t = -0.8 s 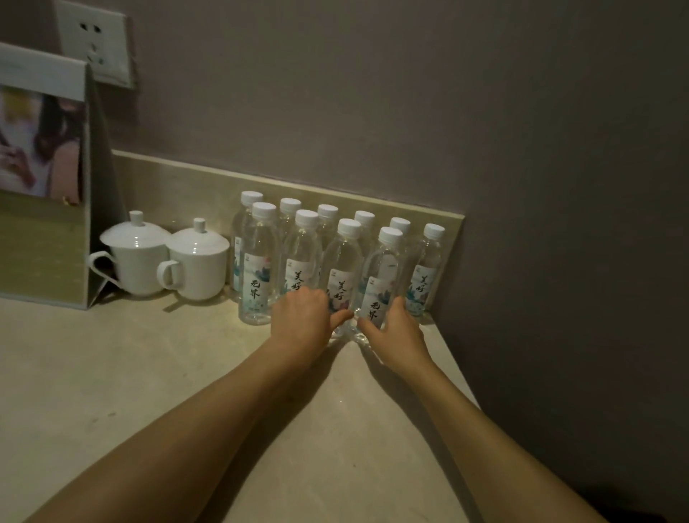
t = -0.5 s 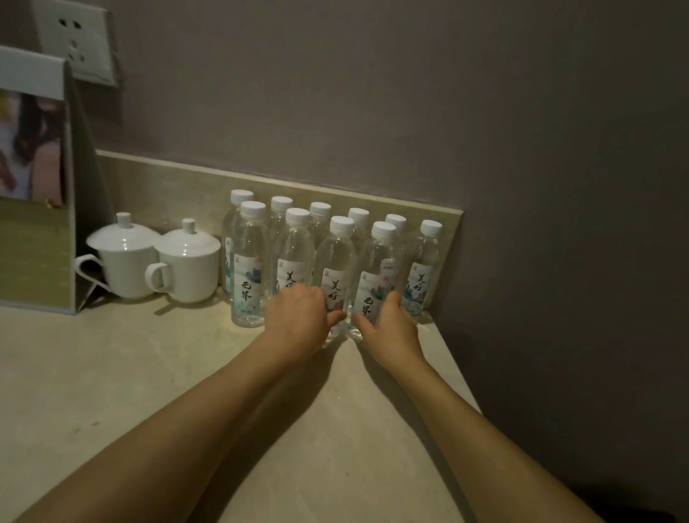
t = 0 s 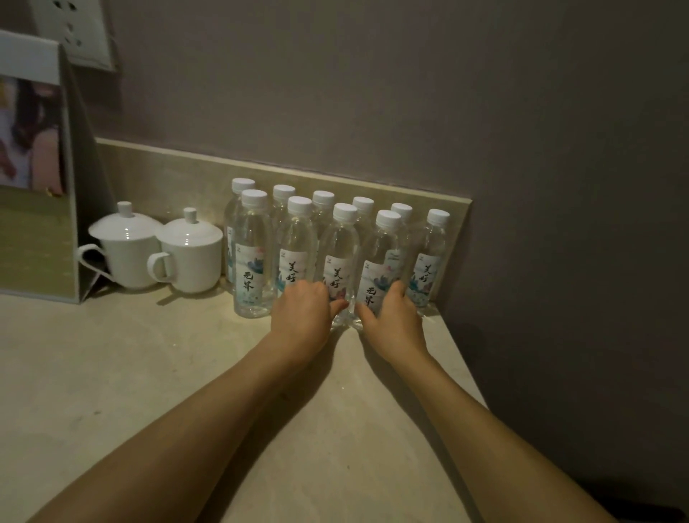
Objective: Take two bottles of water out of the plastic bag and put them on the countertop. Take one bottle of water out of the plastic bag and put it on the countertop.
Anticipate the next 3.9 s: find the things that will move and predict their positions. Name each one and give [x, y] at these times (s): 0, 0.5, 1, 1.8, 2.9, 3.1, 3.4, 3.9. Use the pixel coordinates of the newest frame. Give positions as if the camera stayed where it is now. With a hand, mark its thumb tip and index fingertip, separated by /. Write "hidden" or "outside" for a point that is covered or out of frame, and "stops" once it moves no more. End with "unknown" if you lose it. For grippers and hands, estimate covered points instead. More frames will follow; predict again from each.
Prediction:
clear water bottle with white cap: [378, 274] [379, 272] [378, 273] [378, 274] [468, 317] hidden hidden hidden
left hand: [347, 296]/[324, 299] [346, 295]/[324, 298] [345, 297]/[325, 303] [347, 297]/[328, 305] outside/[665, 455] outside outside outside
right hand: [357, 301]/[388, 285] [357, 301]/[388, 284] [359, 302]/[385, 288] [357, 302]/[389, 285] outside outside outside outside

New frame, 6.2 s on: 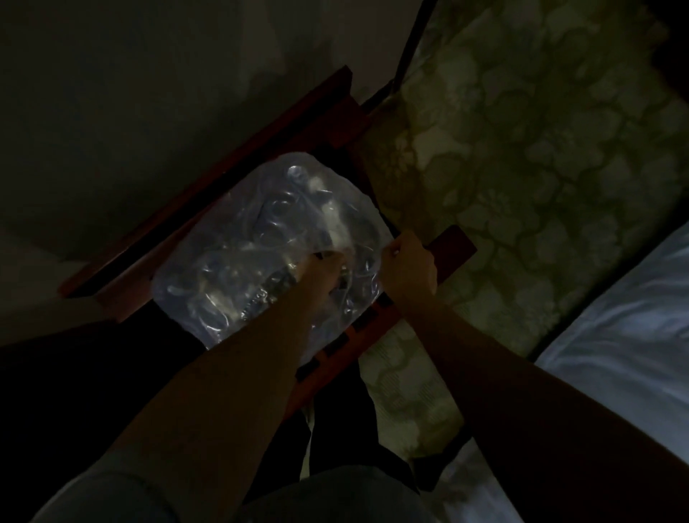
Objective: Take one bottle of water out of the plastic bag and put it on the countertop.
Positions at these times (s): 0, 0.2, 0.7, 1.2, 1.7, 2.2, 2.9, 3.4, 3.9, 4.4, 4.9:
clear water bottle with white cap: hidden hidden [307, 306] [268, 364] [106, 468] hidden hidden hidden hidden hidden hidden
clear plastic bag: [271, 253] [269, 256] [275, 251] [279, 258] [230, 314] [230, 314] [230, 314] [230, 314] [230, 314] [230, 314] hidden
left hand: [346, 258]/[345, 266] [347, 268]/[339, 275] [314, 290]/[309, 295] [268, 340]/[269, 344] outside/[142, 483] unknown
right hand: [392, 247]/[392, 249] [394, 247]/[398, 246] [398, 262]/[408, 255] [349, 288]/[376, 295] [33, 450]/[128, 428] unknown

